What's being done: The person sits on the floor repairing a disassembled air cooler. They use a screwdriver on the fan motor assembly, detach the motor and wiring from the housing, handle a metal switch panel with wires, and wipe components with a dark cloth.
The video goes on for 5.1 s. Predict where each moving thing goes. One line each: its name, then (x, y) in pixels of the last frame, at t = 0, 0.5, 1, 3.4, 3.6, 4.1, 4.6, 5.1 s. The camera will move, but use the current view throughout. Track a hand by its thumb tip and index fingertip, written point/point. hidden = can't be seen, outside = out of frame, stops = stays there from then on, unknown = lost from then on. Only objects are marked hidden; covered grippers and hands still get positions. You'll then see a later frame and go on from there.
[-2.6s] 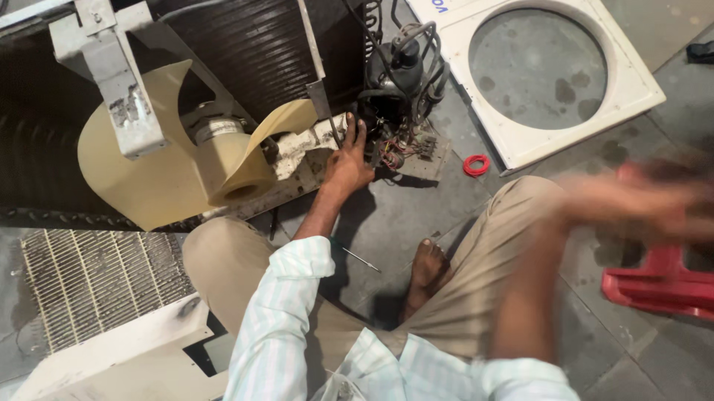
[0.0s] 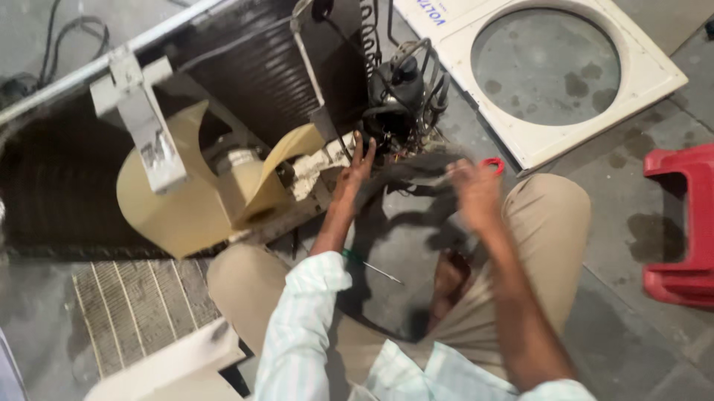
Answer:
dark cloth: (418, 173) (411, 147) hidden hidden (439, 167) (432, 143) (424, 117) (365, 82)
metal switch panel with wires: (411, 148) (430, 167) (430, 163) (409, 161) (404, 167) (409, 161) (402, 165) (392, 156)
left hand: (366, 179)/(371, 134) (384, 188)/(376, 138) (382, 183)/(376, 137) (367, 183)/(364, 135) (366, 184)/(363, 137) (367, 184)/(362, 136) (368, 184)/(361, 135) (363, 178)/(352, 131)
right hand: (470, 189)/(472, 179) (415, 174)/(424, 157) (623, 170)/(641, 141) (546, 56)/(546, 38) (452, 180)/(452, 179) (542, 58)/(554, 32) (446, 104)/(435, 74) (382, 80)/(357, 65)

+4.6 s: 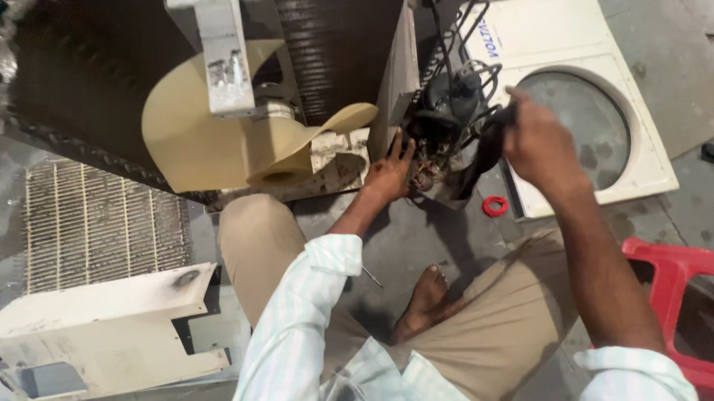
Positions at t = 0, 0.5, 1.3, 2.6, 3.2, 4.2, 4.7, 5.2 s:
dark cloth: (489, 145) (436, 90) hidden (445, 82) (465, 104) (479, 88) (474, 84) (476, 98)
metal switch panel with wires: (442, 182) (435, 169) (435, 166) (440, 165) (448, 174) (461, 166) (461, 171) (452, 172)
left hand: (401, 188)/(413, 139) (397, 181)/(405, 132) (395, 174)/(404, 129) (393, 177)/(405, 130) (397, 182)/(413, 133) (401, 175)/(421, 130) stops
right hand: (516, 140)/(516, 110) (454, 95)/(435, 72) (425, 77)/(423, 71) (451, 96)/(453, 76) (482, 130)/(481, 122) (499, 94)/(500, 83) (456, 90)/(491, 69) (478, 90)/(483, 96)

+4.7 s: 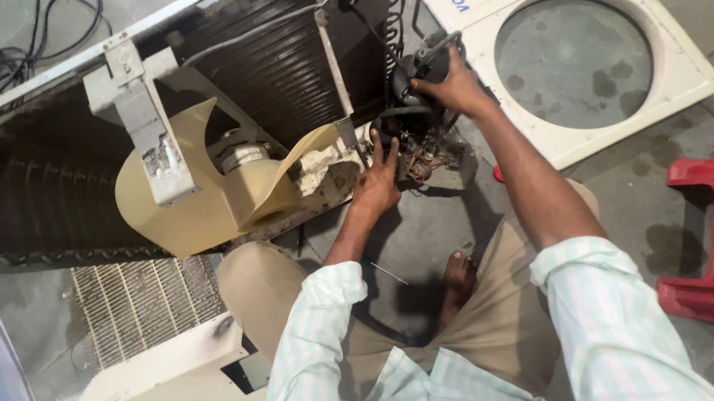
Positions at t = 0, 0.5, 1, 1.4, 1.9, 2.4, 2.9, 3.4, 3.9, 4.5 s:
dark cloth: (433, 69) (441, 81) (437, 63) (439, 60) (434, 61) (442, 80) (433, 39) (436, 37) (440, 39) (432, 81)
left hand: (389, 190)/(394, 136) (388, 189)/(393, 138) (387, 189)/(391, 140) (387, 189)/(392, 141) (388, 188)/(394, 139) (393, 189)/(396, 139) (395, 188)/(398, 138) (395, 185)/(400, 136) (400, 187)/(405, 139) (401, 193)/(408, 150)
right hand: (414, 82)/(447, 46) (438, 74)/(449, 75) (463, 35)/(429, 47) (443, 72)/(448, 59) (430, 86)/(445, 52) (453, 71)/(465, 58) (416, 76)/(427, 59) (448, 22)/(454, 25) (457, 28)/(461, 34) (446, 74)/(451, 95)

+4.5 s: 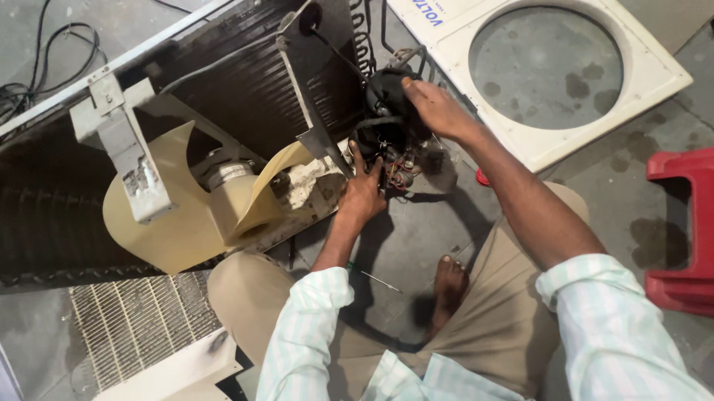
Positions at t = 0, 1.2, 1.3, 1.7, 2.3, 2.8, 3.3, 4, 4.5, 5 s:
dark cloth: (393, 94) (363, 128) (359, 135) (366, 140) (378, 150) (361, 167) (353, 166) (357, 173) (364, 175) (371, 167)
metal switch panel with wires: (424, 173) (438, 161) (434, 162) (442, 156) (451, 159) (437, 161) stops
left hand: (376, 199)/(380, 158) (370, 193)/(368, 175) (369, 194)/(365, 166) (375, 191)/(371, 176) (368, 192)/(366, 172) (368, 225)/(370, 218) (370, 224)/(372, 220) (375, 219)/(377, 211) (386, 223)/(387, 217) (375, 231)/(375, 227)
right hand: (403, 87)/(413, 105) (352, 147)/(359, 132) (357, 150)/(368, 144) (361, 150)/(373, 145) (389, 152)/(392, 147) (352, 168)/(344, 170) (355, 162)/(349, 158) (358, 164)/(363, 166) (351, 172)/(362, 169) (377, 161)/(382, 162)

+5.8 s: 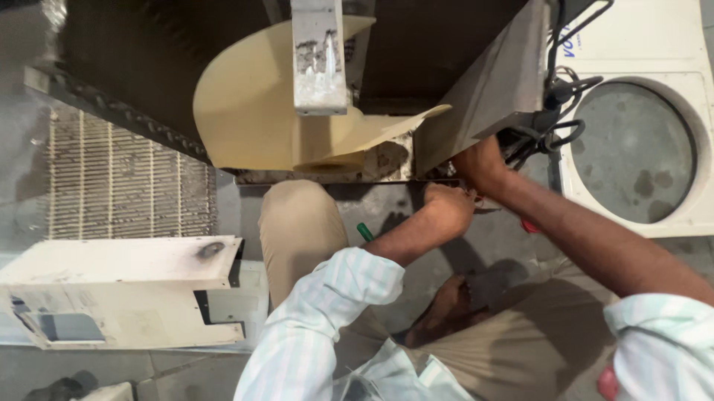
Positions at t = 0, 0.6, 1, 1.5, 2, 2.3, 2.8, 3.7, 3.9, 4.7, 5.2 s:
dark cloth: hidden hidden hidden hidden hidden hidden hidden hidden hidden (497, 218) (563, 290)
left hand: (456, 220)/(462, 207) (454, 222)/(461, 211) (445, 214)/(446, 210) (449, 231)/(448, 219) (441, 225)/(440, 215) (447, 229)/(441, 224) (447, 223)/(443, 213) (426, 226)/(425, 214) (424, 227)/(426, 214) (432, 242)/(431, 233) (488, 220)/(459, 196)
right hand: (451, 146)/(446, 128) (435, 100)/(436, 81) (476, 71)/(453, 66) (481, 78)/(453, 67) (480, 67)/(452, 57) (475, 54)/(447, 44) (476, 47)/(448, 37) (473, 47)/(449, 38) (474, 47)/(451, 37) (483, 226)/(488, 212) (586, 272)/(584, 276)

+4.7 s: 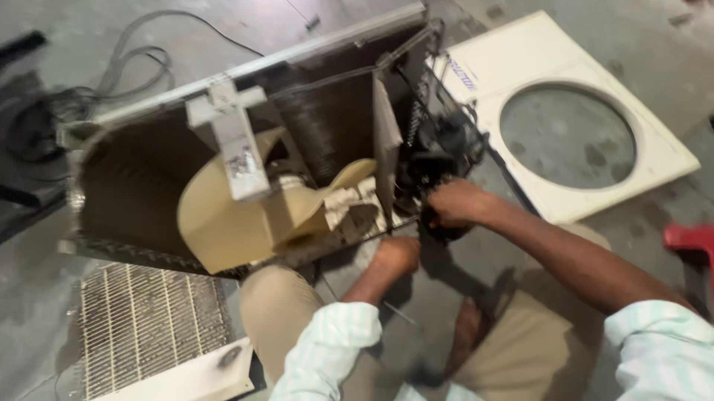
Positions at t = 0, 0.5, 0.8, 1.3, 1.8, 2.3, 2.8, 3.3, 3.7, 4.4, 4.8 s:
dark cloth: (444, 218) (518, 254) (541, 240) (560, 255) (571, 251) (584, 247) (711, 226) (530, 274) (509, 282) (582, 312) (568, 246)
metal switch panel with wires: (446, 228) (473, 207) (477, 211) (492, 251) (493, 238) (480, 242) (500, 241) (485, 233) (477, 236) (474, 232) (472, 206)
left hand: (412, 263)/(409, 256) (453, 227)/(425, 218) (451, 228)/(440, 224) (441, 236)/(434, 245) (437, 237)/(434, 233) (425, 233)/(423, 224) (434, 229)/(436, 216) (426, 224)/(417, 220) (456, 238)/(465, 240) (468, 242)/(469, 237) (472, 235)/(474, 221)
right hand: (435, 229)/(437, 217) (524, 230)/(529, 235) (552, 221)/(556, 223) (572, 259)/(588, 251) outside (637, 266)/(641, 251) outside (513, 228)/(500, 241) (498, 234)/(488, 249) (607, 316)/(582, 258) (608, 256)/(600, 236)

